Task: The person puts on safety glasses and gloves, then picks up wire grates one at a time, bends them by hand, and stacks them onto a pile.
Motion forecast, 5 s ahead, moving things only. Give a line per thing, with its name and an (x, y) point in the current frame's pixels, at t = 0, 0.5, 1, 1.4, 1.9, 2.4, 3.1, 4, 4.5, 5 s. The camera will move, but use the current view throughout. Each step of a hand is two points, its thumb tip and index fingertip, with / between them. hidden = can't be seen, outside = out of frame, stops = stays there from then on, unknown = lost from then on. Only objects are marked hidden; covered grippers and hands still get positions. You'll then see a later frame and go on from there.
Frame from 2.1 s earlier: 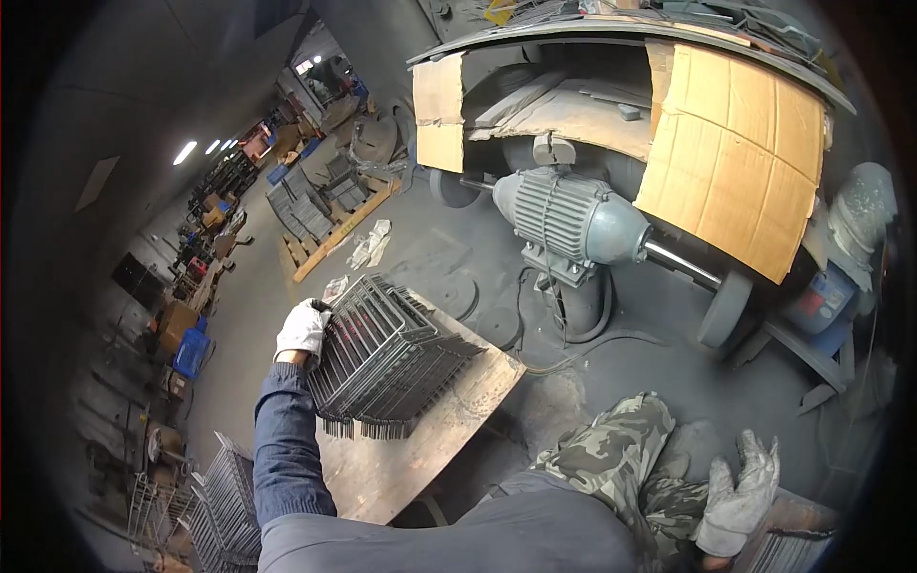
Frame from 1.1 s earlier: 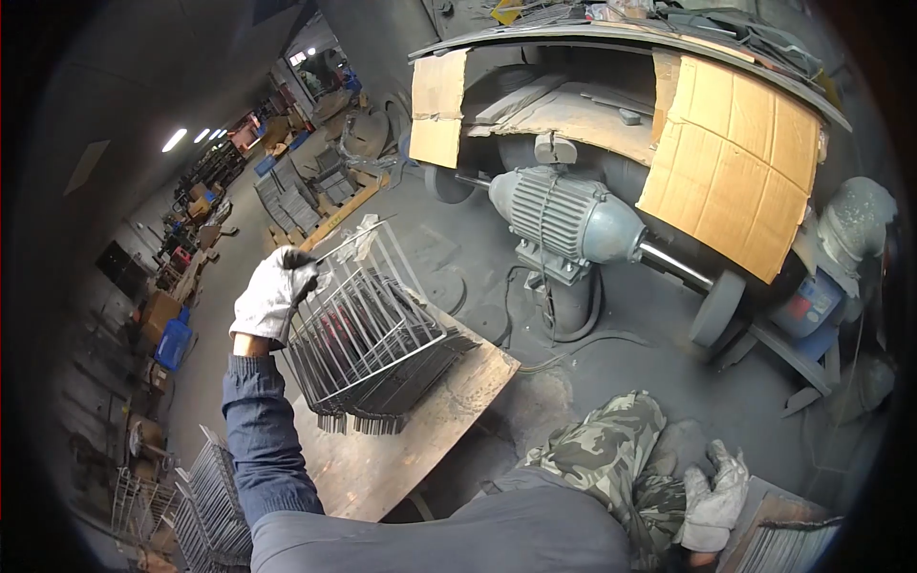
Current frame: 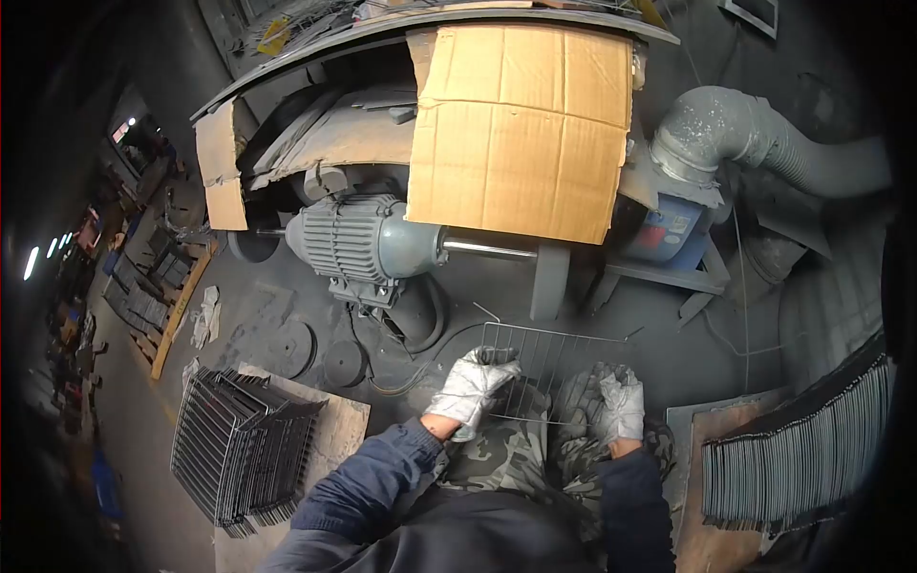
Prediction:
metal wire grate: (552, 375) (576, 370) (536, 363) (507, 365) (533, 364) (564, 375) (578, 362) (516, 381) (559, 378) (561, 371)
left hand: (517, 370)/(513, 363) (540, 352)/(539, 359) (505, 350)/(504, 357) (481, 351)/(479, 360) (503, 354)/(501, 360) (511, 371)/(528, 364) (539, 334)/(547, 341) (482, 400)/(493, 367) (509, 389)/(509, 367) (530, 349)/(526, 351)
right hand: (606, 372)/(605, 365) (612, 364)/(621, 363) (574, 353)/(578, 353) (549, 355)/(555, 353) (570, 351)/(577, 348) (608, 378)/(605, 366) (631, 366)/(616, 358) (536, 400)/(559, 367) (594, 408)/(593, 388) (602, 367)/(614, 360)

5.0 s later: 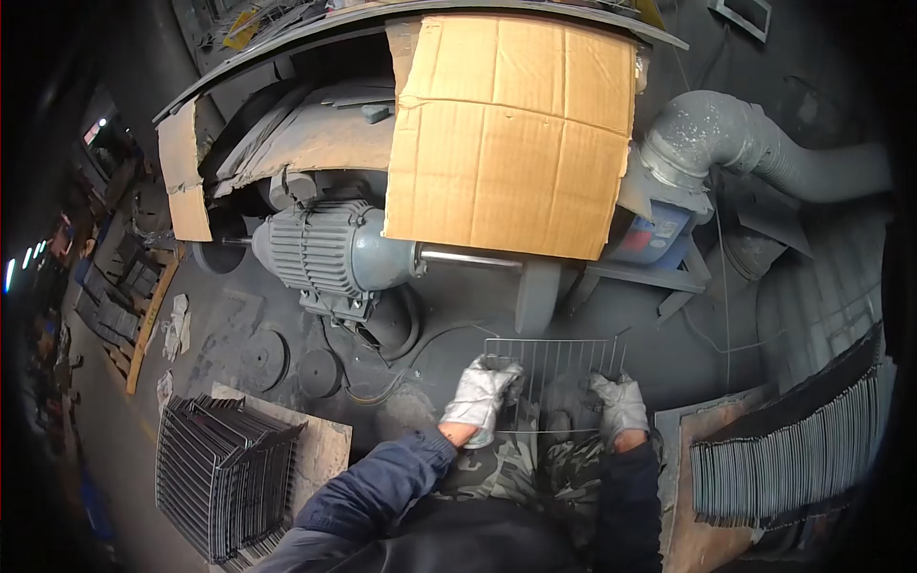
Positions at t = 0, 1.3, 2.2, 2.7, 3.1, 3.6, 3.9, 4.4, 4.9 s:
metal wire grate: (550, 385) (550, 379) (564, 390) (499, 371) (502, 368) (470, 417) (519, 438) (543, 445) (542, 449)
left hand: (518, 365)/(513, 366) (517, 360)/(515, 365) (524, 366)/(531, 368) (457, 350)/(468, 350) (464, 350)/(474, 351) (414, 414)/(425, 396) (460, 439)/(466, 413) (478, 450)/(477, 415) (488, 447)/(486, 413)
right hand: (592, 380)/(602, 370) (585, 370)/(592, 366) (606, 403)/(602, 386) (565, 358)/(539, 359) (560, 357)/(537, 355) (526, 415)/(515, 393) (577, 457)/(575, 424) (603, 459)/(611, 427) (613, 457)/(620, 433)

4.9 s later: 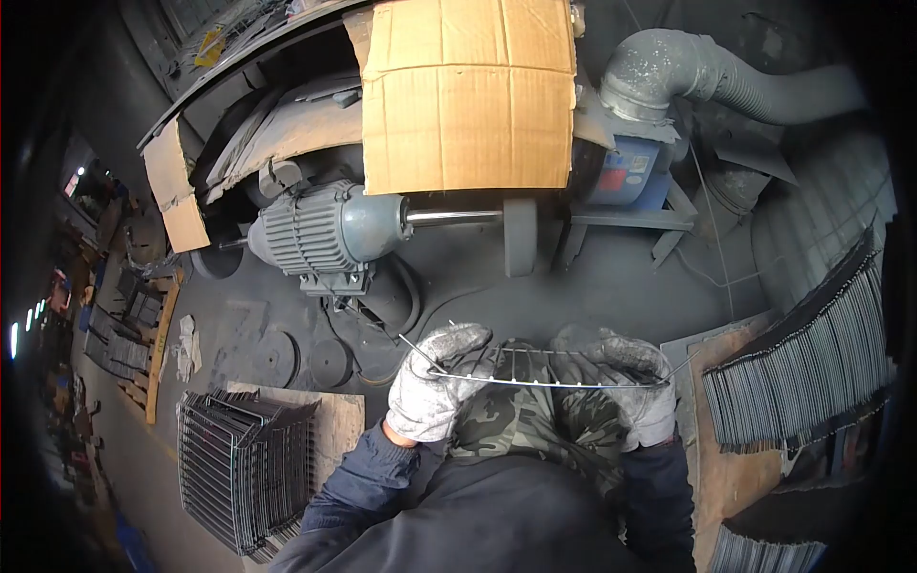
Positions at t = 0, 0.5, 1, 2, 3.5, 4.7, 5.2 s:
left hand: (488, 374)/(481, 339) (489, 376)/(479, 339) (544, 402)/(542, 365) (535, 413)/(534, 384) (555, 431)/(555, 399) (178, 453)/(176, 453) (156, 453)/(157, 453)

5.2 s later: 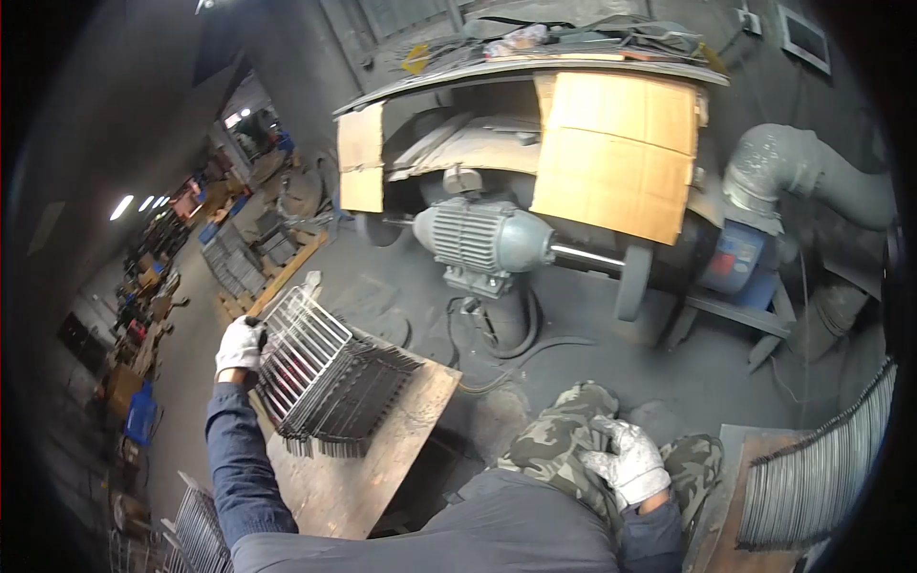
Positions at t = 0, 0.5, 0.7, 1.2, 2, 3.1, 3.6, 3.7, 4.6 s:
metal wire grate: (302, 352) (352, 315) (442, 358) (627, 367) (646, 371) (583, 355) (598, 355) (582, 357) (601, 366)
left hand: (261, 327)/(261, 329) (297, 283)/(295, 275) (427, 303)/(438, 279) (598, 331)/(601, 274) (620, 348)/(616, 350) (560, 341)/(558, 345) (577, 338)/(573, 341) (559, 339)/(557, 345) (566, 359)/(571, 355)
right hand: (588, 458)/(599, 425) (609, 445)/(621, 400) (646, 384)/(646, 349) (680, 367)/(676, 362) (678, 373)/(685, 370) (619, 350)/(627, 351) (632, 350)/(640, 351) (618, 352)/(626, 355) (639, 355)/(640, 349)

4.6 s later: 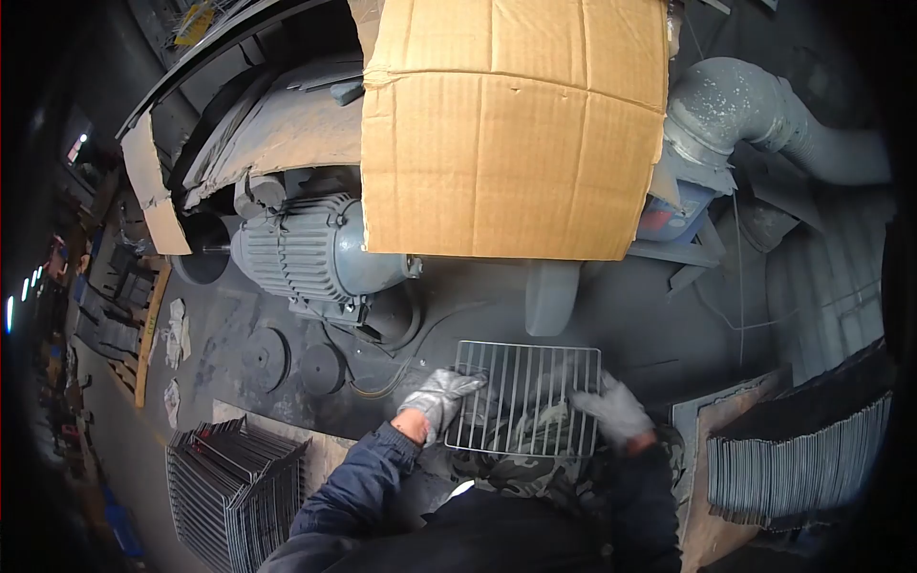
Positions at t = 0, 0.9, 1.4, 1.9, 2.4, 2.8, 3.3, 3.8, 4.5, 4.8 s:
metal wire grate: (524, 398) (583, 386) (453, 404) (589, 476) (595, 408) (549, 395) (579, 385) (515, 380) (547, 379) (538, 379)
left hand: (475, 390)/(480, 379) (528, 377)/(532, 367) (393, 403)/(410, 389) (560, 509)/(581, 473) (520, 435)/(506, 390) (494, 396)/(481, 389) (541, 369)/(534, 367) (480, 365)/(476, 371) (510, 364)/(505, 364) (504, 365)/(501, 365)
right hand: (576, 389)/(573, 372) (645, 393)/(627, 377) (513, 411)/(507, 393) (597, 490)/(615, 448) (660, 451)/(646, 417) (660, 418)/(672, 391) (620, 371)/(623, 369) (558, 361)/(564, 357) (586, 362)/(593, 357) (580, 357)/(587, 351)

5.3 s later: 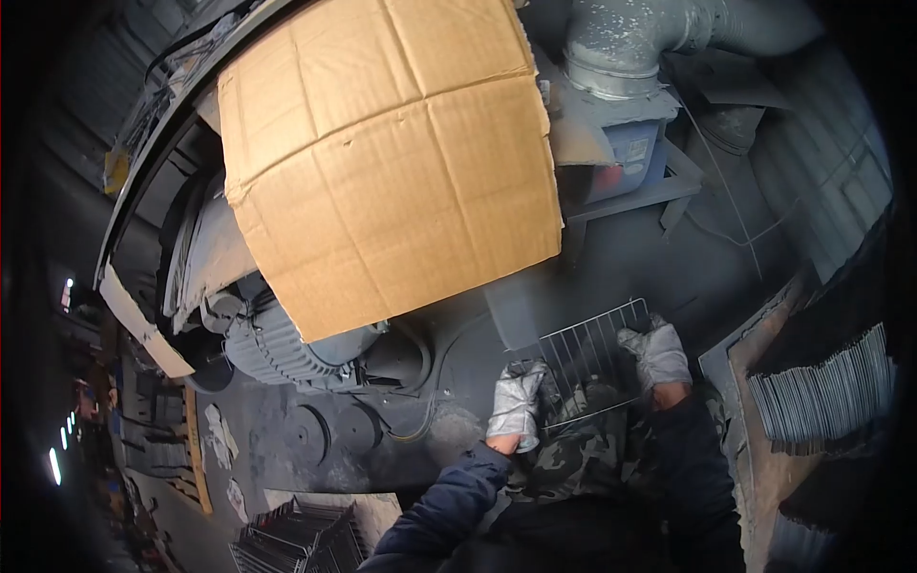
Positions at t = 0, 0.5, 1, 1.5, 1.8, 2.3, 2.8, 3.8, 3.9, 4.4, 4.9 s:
metal wire grate: (592, 365) (528, 398) (525, 390) (601, 374) (472, 409) (495, 460) (547, 492) (600, 501) (600, 497) (608, 492) (563, 400)
left hand: (536, 368)/(536, 368) (489, 418)/(493, 414) (471, 395)/(484, 385) (534, 373)/(548, 363) (427, 408)/(440, 398) (447, 468)/(450, 454) (495, 507)/(487, 502) (555, 498)/(553, 499) (554, 496)/(550, 499) (549, 491)/(545, 489) (527, 409)/(528, 407)
right hand: (615, 334)/(622, 325) (569, 368)/(572, 354) (577, 389)/(559, 374) (638, 379)/(618, 373) (530, 394)/(514, 390) (549, 456)/(540, 429) (631, 466)/(650, 402) (607, 534)/(625, 518) (619, 524)/(640, 504) (670, 493)/(712, 472) (611, 374)/(613, 355)

